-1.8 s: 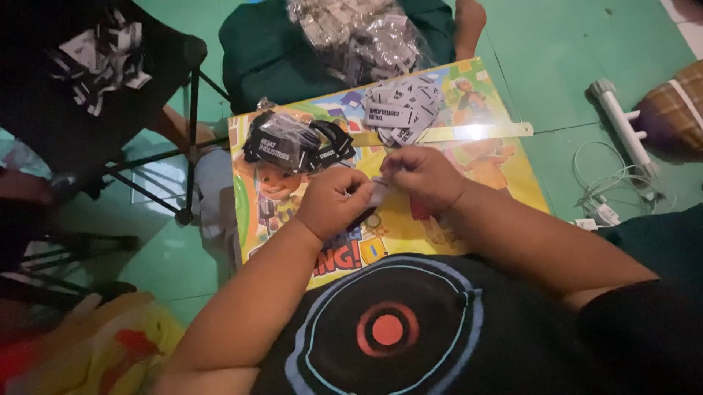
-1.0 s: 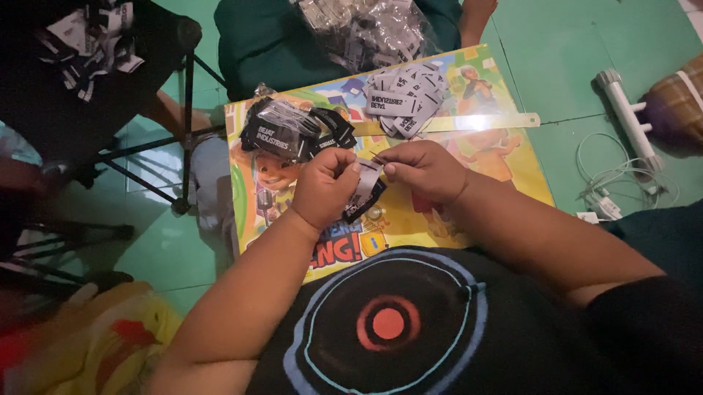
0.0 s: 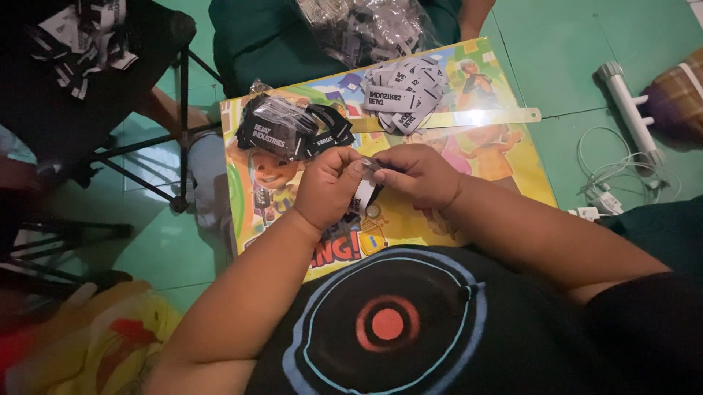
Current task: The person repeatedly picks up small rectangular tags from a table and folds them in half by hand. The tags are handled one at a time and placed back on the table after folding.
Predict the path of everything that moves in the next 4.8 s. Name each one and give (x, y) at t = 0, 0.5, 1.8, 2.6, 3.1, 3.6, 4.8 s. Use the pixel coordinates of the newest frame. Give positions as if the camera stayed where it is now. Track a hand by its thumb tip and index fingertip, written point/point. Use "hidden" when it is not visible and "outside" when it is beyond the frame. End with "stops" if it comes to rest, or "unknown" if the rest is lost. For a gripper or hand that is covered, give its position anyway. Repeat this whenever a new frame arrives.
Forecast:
small black thread snips: (380, 166) (377, 165) (442, 77) (377, 181) (392, 167) (392, 150) (392, 131)
grey and black printed tag: (366, 189) (367, 189) (422, 95) stops
left hand: (358, 159)/(361, 160) (362, 161)/(364, 162) (367, 181)/(361, 169) (362, 180)/(358, 173) (365, 173)/(366, 169) (365, 177)/(361, 174) (357, 171)/(363, 162)
right hand: (380, 172)/(369, 168) (378, 171)/(369, 168) (426, 84)/(432, 72) (377, 195)/(384, 174) (381, 173)/(379, 167) (380, 162)/(380, 156) (386, 146)/(382, 157)

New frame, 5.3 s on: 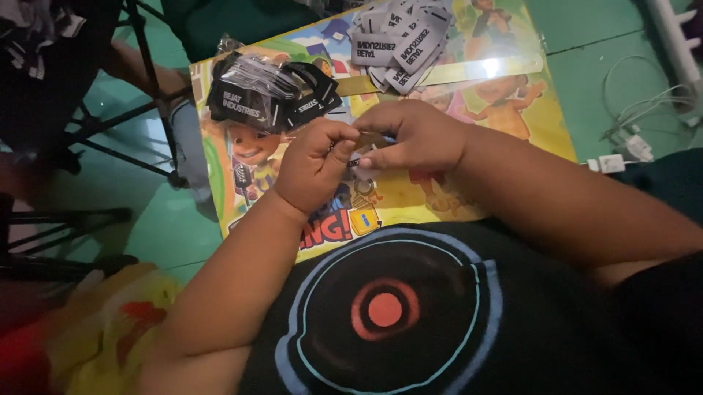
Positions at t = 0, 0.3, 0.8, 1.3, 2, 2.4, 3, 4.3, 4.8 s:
small black thread snips: (376, 134) (393, 111) (401, 83) (402, 83) (406, 94) (404, 93) (371, 119) (352, 137) (351, 136)
grey and black printed tag: (361, 163) (367, 145) (356, 125) (357, 122) (369, 145) (327, 116) (327, 110) (312, 101) (314, 103)
left hand: (345, 137)/(356, 134) (358, 152)/(346, 124) (334, 127)/(322, 102) (323, 117)/(317, 111) (367, 168)/(367, 133) (337, 128)/(329, 120) (338, 132)/(328, 102) (334, 128)/(304, 94) (334, 132)/(308, 98)
right hand: (362, 162)/(349, 141) (374, 127)/(375, 129) (377, 100)/(384, 104) (377, 100)/(383, 107) (384, 119)/(383, 121) (399, 91)/(377, 101) (374, 120)/(354, 130) (352, 143)/(341, 152) (350, 144)/(341, 152)

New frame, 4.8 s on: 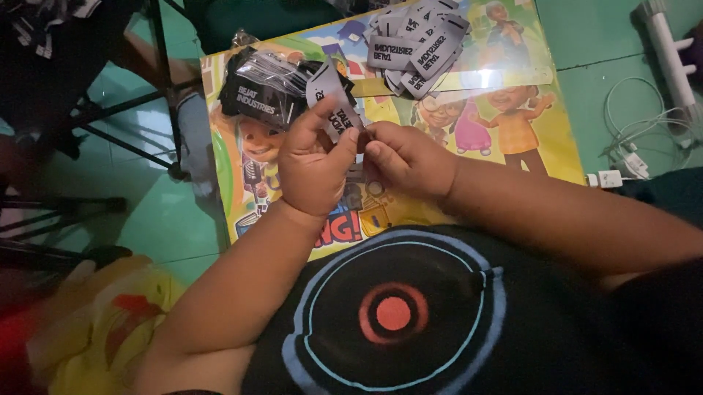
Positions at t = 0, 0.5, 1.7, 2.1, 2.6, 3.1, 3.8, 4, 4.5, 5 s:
left hand: (352, 132)/(329, 96) (349, 134)/(334, 107) (351, 132)/(328, 98) (352, 134)/(331, 101) (354, 132)/(337, 100) (351, 129)/(335, 97) (354, 131)/(335, 96) (354, 132)/(337, 97) (363, 134)/(347, 103) (362, 137)/(346, 105)
right hand: (368, 144)/(357, 152) (373, 137)/(367, 152) (368, 142)/(368, 158) (369, 141)/(369, 157) (370, 140)/(371, 158) (369, 143)/(368, 155) (367, 141)/(372, 158) stops

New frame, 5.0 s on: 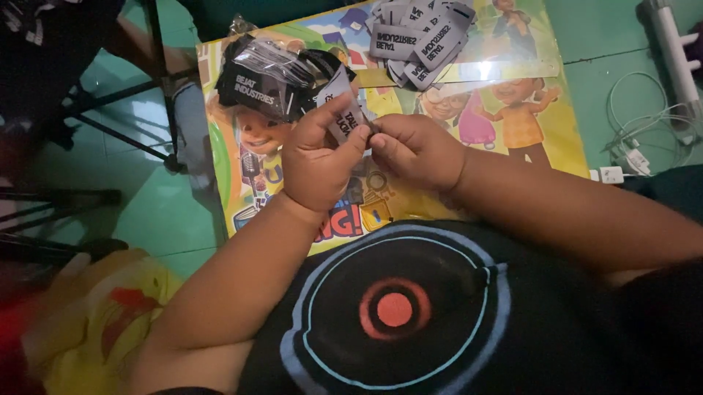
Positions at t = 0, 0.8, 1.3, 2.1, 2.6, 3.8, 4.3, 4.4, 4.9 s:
small black thread snips: (373, 126) (370, 132) (374, 127) (399, 105) (379, 116) (378, 129) (378, 131) (377, 131) (392, 101)
grey and black printed tag: (342, 105) (333, 103) (340, 110) (351, 122) (351, 125) (371, 145) (372, 147) (371, 147) (355, 131)
left hand: (363, 129)/(347, 96) (352, 124)/(331, 84) (359, 133)/(345, 93) (364, 121)/(356, 104) (358, 117)/(358, 109) (365, 129)/(371, 149) (365, 135)/(372, 152) (366, 135)/(371, 151) (363, 129)/(360, 121)
right hand: (375, 131)/(375, 155) (370, 137)/(372, 158) (379, 127)/(372, 142) (407, 111)/(382, 105) (394, 119)/(373, 122) (389, 131)/(374, 136) (387, 135)/(369, 135) (387, 135)/(369, 135) (400, 107)/(386, 127)

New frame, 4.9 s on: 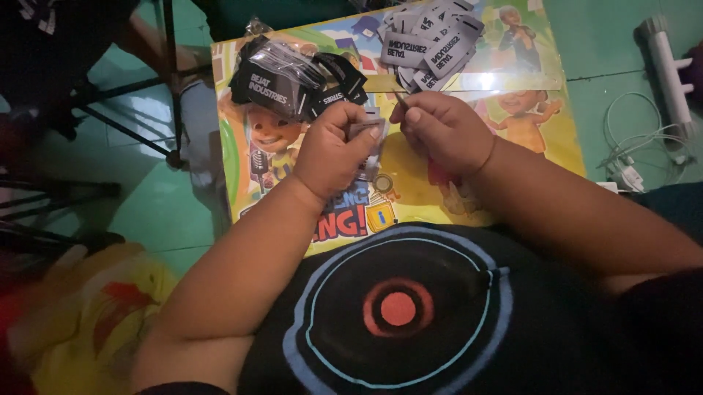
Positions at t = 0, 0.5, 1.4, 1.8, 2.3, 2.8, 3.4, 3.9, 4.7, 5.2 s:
small black thread snips: (403, 104) (386, 126) (384, 125) (397, 106) (414, 95) (432, 83) (408, 110) (418, 126) (584, 157) (550, 250)
grey and black printed tag: (366, 132) (361, 129) (362, 134) (364, 133) (419, 74) (445, 69) (475, 62) stops
grey and black printed tag: hidden hidden hidden hidden hidden (362, 132) (375, 132) (387, 156) (462, 240) (433, 275)
left hand: (374, 130)/(372, 122) (367, 130)/(369, 115) (368, 124)/(373, 123) (368, 122)/(373, 122) (383, 138)/(380, 117) (365, 143)/(356, 124) (363, 137)/(360, 128) (392, 160)/(394, 139) (409, 274)/(402, 260) (380, 266)/(376, 267)
right hand: (411, 111)/(395, 130) (394, 132)/(379, 132) (390, 127)/(381, 135) (402, 110)/(392, 121) (439, 49)/(438, 63) (432, 85)/(431, 71) (394, 119)/(393, 112) (401, 146)/(398, 133) (527, 193)/(526, 195) (514, 292)/(505, 266)

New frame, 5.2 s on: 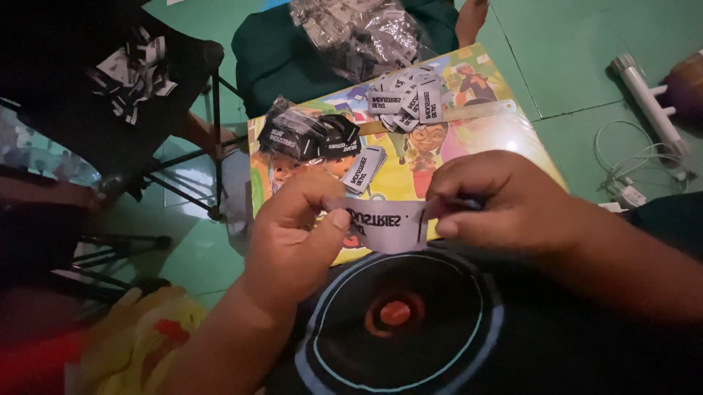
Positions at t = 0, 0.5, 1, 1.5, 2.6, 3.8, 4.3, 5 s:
small black thread snips: (461, 202) (414, 202) (412, 199) (400, 148) (409, 136) (404, 154) (395, 168) (389, 160)
grey and black printed tag: (381, 224) (391, 245) (380, 206) (380, 178) (374, 165) (371, 170) (376, 178) (362, 176)
left hand: (342, 215)/(340, 217) (383, 217)/(377, 207) (365, 206)/(366, 204) (379, 172)/(373, 167) (356, 177)/(345, 156) (357, 178)/(352, 166) (381, 188)/(379, 174) (354, 172)/(357, 161)
right hand: (438, 231)/(440, 223) (395, 232)/(393, 221) (389, 216)/(391, 211) (385, 151)/(389, 158) (392, 148)/(392, 154) (385, 168)/(389, 168) (382, 180)/(378, 177) (391, 154)/(378, 160)

